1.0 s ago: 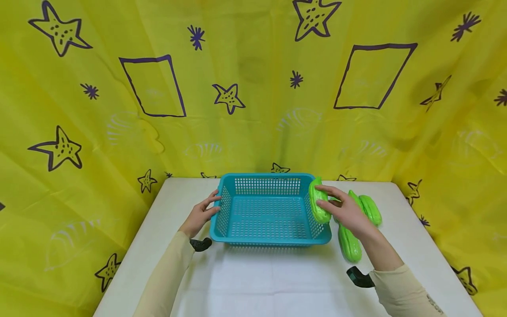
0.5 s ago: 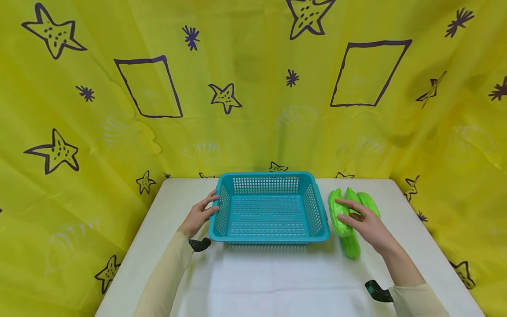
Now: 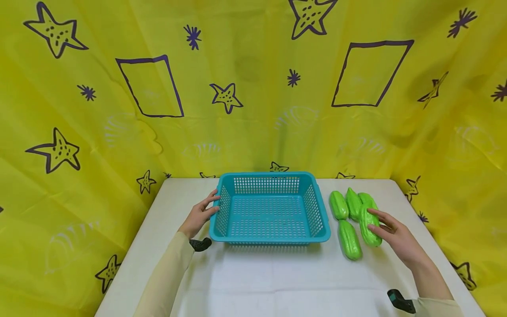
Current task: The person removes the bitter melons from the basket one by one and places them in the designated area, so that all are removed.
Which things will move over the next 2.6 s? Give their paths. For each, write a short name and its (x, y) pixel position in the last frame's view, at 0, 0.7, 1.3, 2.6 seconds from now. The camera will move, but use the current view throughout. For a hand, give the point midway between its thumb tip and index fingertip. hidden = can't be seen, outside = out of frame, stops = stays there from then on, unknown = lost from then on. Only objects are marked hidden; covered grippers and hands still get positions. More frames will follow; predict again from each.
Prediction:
green bitter melon: (370, 227) (371, 243) (370, 244) (368, 241)
right hand: (373, 218) (372, 234) (370, 235) (376, 232)

